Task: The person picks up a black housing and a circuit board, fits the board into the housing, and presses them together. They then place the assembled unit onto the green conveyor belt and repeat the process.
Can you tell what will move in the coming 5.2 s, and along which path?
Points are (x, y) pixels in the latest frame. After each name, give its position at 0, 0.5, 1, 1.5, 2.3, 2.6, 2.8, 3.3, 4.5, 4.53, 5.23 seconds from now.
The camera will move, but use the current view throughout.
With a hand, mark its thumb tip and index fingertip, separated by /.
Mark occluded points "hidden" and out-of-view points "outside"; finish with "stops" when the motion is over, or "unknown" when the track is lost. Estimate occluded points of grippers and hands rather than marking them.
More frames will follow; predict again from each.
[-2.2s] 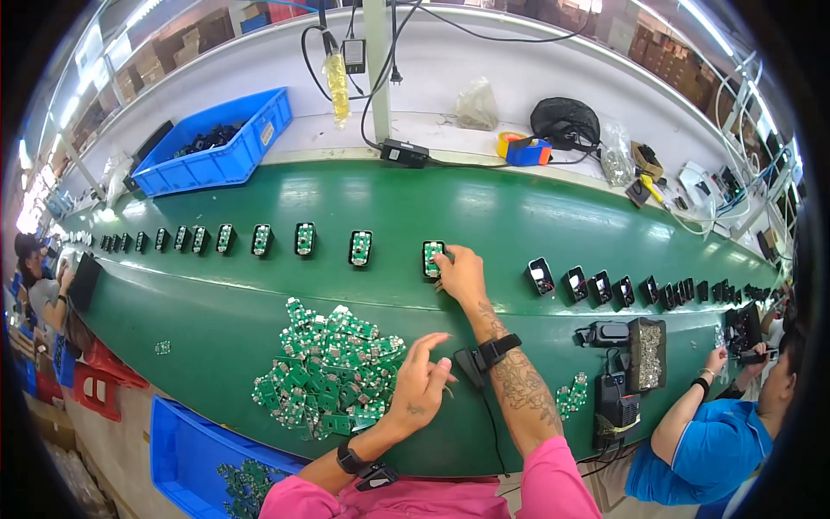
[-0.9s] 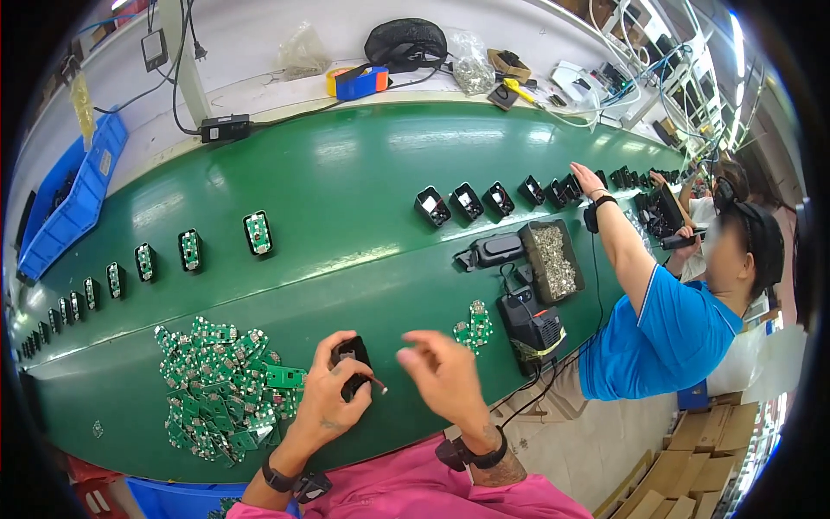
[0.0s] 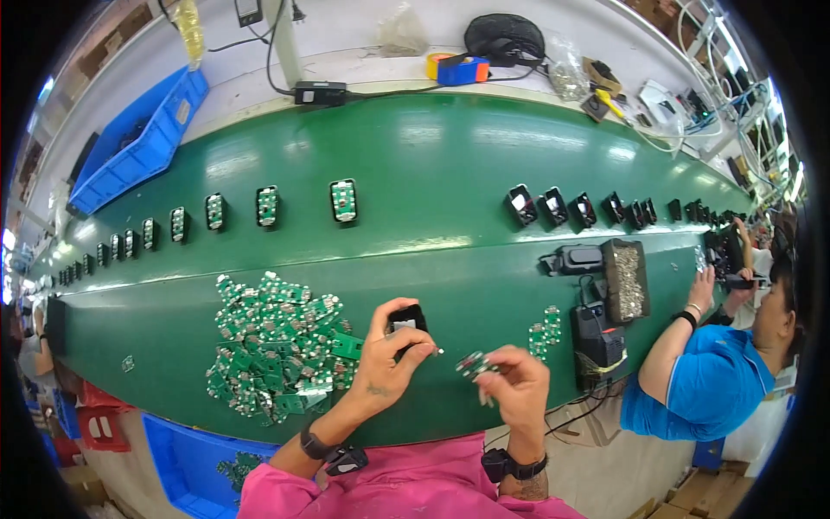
black plastic housing: (407, 330) (416, 340) (421, 335) (412, 329) (413, 328) (416, 330) (417, 331) (417, 332) (365, 306) stops
green circuit board: (476, 366) (439, 363) (423, 345) (409, 334) (417, 338) (417, 339) (418, 341) (419, 342) (362, 308) stops
left hand: (429, 349)/(427, 347) (428, 362)/(434, 353) (432, 364)/(422, 305) (417, 341)/(411, 300) (413, 347)/(408, 298) (416, 350)/(417, 302) (416, 350)/(419, 302) (416, 352)/(420, 306) (380, 325)/(365, 286) (382, 327)/(369, 289) (352, 320)/(343, 275)
right hand: (480, 375)/(487, 358) (444, 366)/(444, 349) (440, 346)/(445, 328) (431, 344)/(423, 333) (433, 350)/(433, 351) (436, 351)/(436, 352) (438, 350)/(438, 353) (435, 349)/(437, 353) (374, 311)/(380, 318) (377, 309)/(384, 318) (382, 315)/(395, 324)

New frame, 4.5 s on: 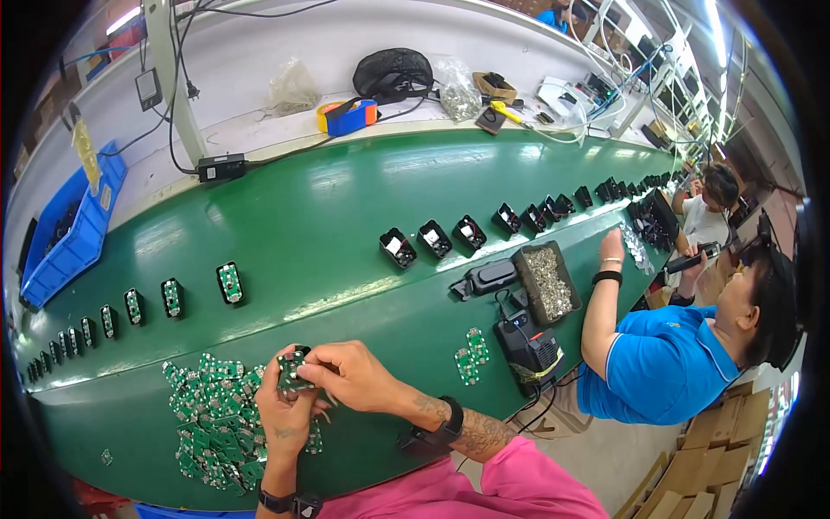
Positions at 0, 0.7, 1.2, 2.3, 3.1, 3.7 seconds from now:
black plastic housing: (294, 368) (293, 366) (295, 369) (284, 374) (278, 389) (284, 382)
green circuit board: (292, 371) (295, 369) (294, 369) (277, 377) (278, 391) (281, 381)
left hand: (314, 384)/(295, 352) (287, 383)/(269, 343) (290, 372)/(285, 354) (275, 367)/(287, 362) (284, 391)/(267, 364) (254, 363)/(285, 364)
right hand: (303, 371)/(312, 376) (308, 375)/(324, 380) (309, 373)/(313, 361) (316, 384)/(296, 355) (308, 391)/(284, 354) (298, 362)/(300, 382)

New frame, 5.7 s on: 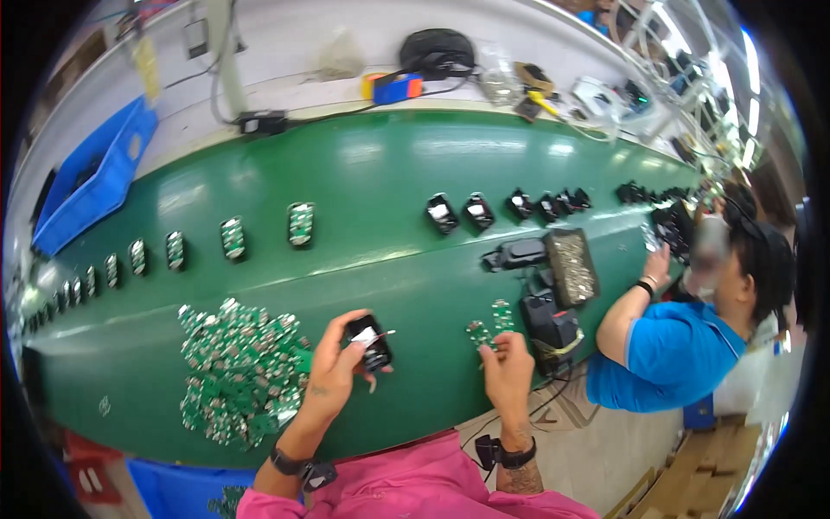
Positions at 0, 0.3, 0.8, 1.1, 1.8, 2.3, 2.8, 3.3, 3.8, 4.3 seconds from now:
black plastic housing: (367, 343) (381, 351) (386, 354) (381, 346) (390, 346) (398, 355) (389, 340) (395, 343) (395, 342) (370, 334)
green circuit board: (480, 336) (429, 354) (407, 352) (404, 356) (387, 349) (388, 358) (389, 348) (393, 359) (396, 354) (380, 338)
left hand: (360, 344)/(364, 314) (372, 351)/(382, 323) (376, 354)/(387, 327) (372, 349)/(381, 321) (385, 361)/(388, 317) (393, 366)/(399, 327) (384, 362)/(387, 317) (384, 371)/(401, 323) (390, 369)/(404, 324) (378, 360)/(374, 312)
right hand: (482, 349)/(497, 340) (447, 352)/(448, 342) (423, 350)/(421, 342) (422, 351)/(420, 344) (415, 354)/(410, 343) (403, 359)/(399, 354) (407, 358)/(408, 357) (409, 369)/(414, 368) (410, 361)/(413, 361) (399, 342)/(401, 338)

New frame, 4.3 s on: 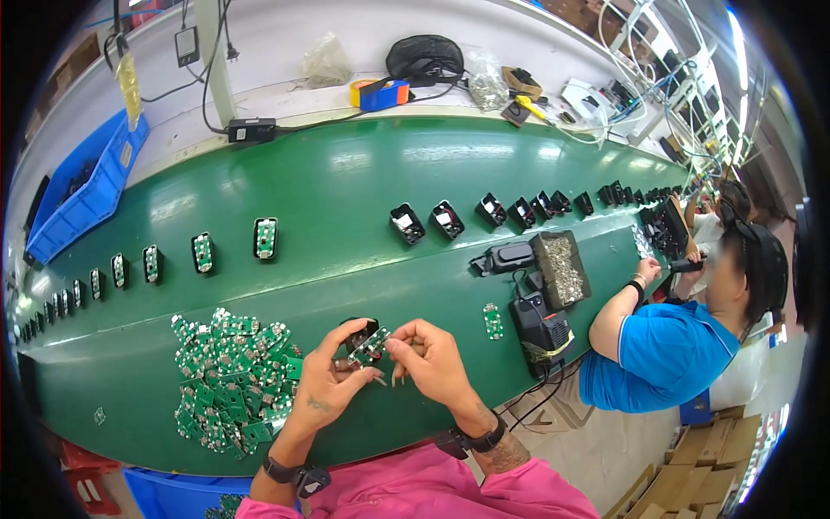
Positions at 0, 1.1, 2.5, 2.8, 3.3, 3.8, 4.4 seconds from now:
black plastic housing: (359, 341) (373, 346) (370, 346) (350, 325) (293, 240) stops
green circuit board: (368, 345) (376, 351) (370, 348) (350, 326) (292, 239) stops
black plastic housing: (407, 224) (407, 224) (407, 224) (407, 224) (407, 224) (326, 326) (390, 334)
green circuit board: (493, 322) (493, 322) (493, 322) (493, 322) (493, 322) (493, 322) (430, 419)
left hand: (368, 367)/(362, 319) (354, 357)/(364, 320) (355, 350)/(358, 326) (337, 335)/(319, 307) (313, 336)/(302, 318) (359, 356)/(332, 312) (385, 366)/(395, 371)
right hand: (388, 349)/(390, 345) (381, 354)/(388, 362) (371, 347)/(370, 322) (358, 319)/(352, 300) (327, 238)/(352, 216) (347, 350)/(361, 327) (445, 436)/(448, 414)

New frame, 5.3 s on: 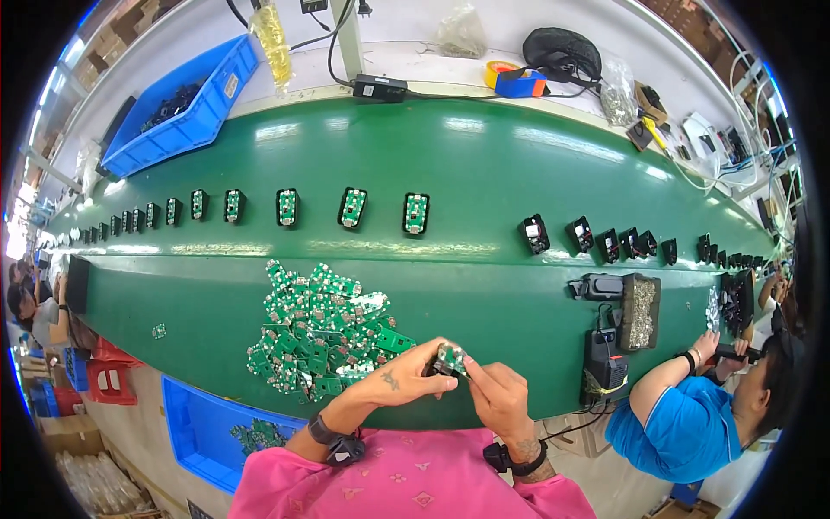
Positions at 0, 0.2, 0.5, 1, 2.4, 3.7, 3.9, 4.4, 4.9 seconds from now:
black plastic housing: (444, 361) (447, 352) (461, 350) (460, 344) (440, 324) (443, 323) (437, 324) (445, 325) (438, 330)
green circuit board: (451, 359) (449, 361) (460, 351) (456, 354) (442, 334) (434, 331) (449, 341) (446, 330) (438, 330)
left hand: (458, 382)/(460, 358) (461, 386)/(461, 331) (458, 376)/(470, 318) (452, 364)/(468, 315) (431, 348)/(446, 302) (433, 350)/(447, 305) (434, 346)/(451, 308) (425, 337)/(445, 298) (432, 326)/(440, 304)
right hand: (474, 378)/(468, 363) (478, 379)/(468, 362) (483, 369)/(476, 353) (483, 365)/(474, 351) (453, 348)/(456, 349) (445, 349)/(450, 351) (459, 346)/(463, 358) (452, 333)/(461, 348) (441, 329)/(449, 298)

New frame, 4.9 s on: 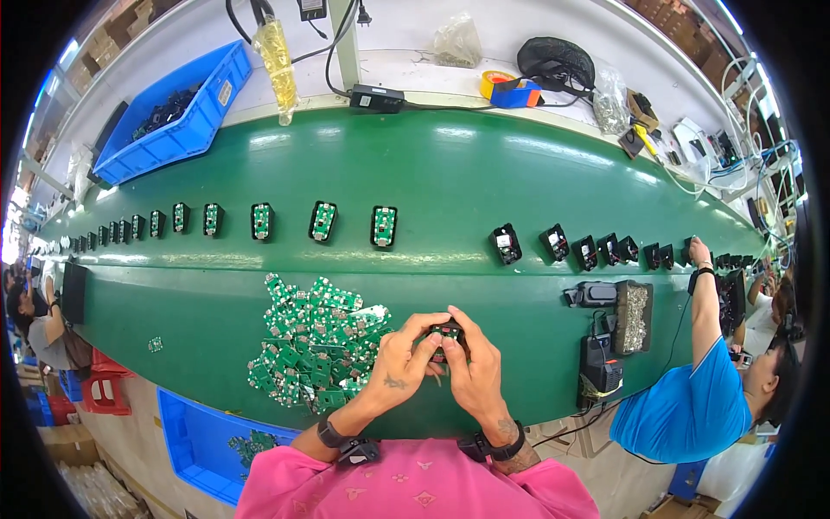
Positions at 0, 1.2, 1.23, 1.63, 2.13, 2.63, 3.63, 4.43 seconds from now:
black plastic housing: (446, 343) (441, 217) stops
green circuit board: (446, 343) (441, 216) stops
black plastic housing: (504, 244) (504, 244) (504, 244) (504, 244) (504, 244) (504, 244) (504, 244) (499, 315)
bunch of green circuit boards: hidden (377, 362) (387, 363) (451, 371) (505, 356) (531, 349) (523, 347) (546, 350)
left hand: (437, 338)/(444, 317) (361, 404)/(329, 351) (362, 403)/(333, 352) (385, 416)/(352, 360) (460, 418)/(471, 349) (502, 276)/(474, 217) (464, 269)/(458, 205) (496, 339)/(498, 288)
right hand: (446, 341)/(453, 310) (371, 392)/(363, 345) (380, 391)/(372, 347) (463, 397)/(467, 353) (447, 395)/(453, 357) (519, 370)/(535, 347) (528, 331)/(552, 300) (506, 323)/(498, 319)

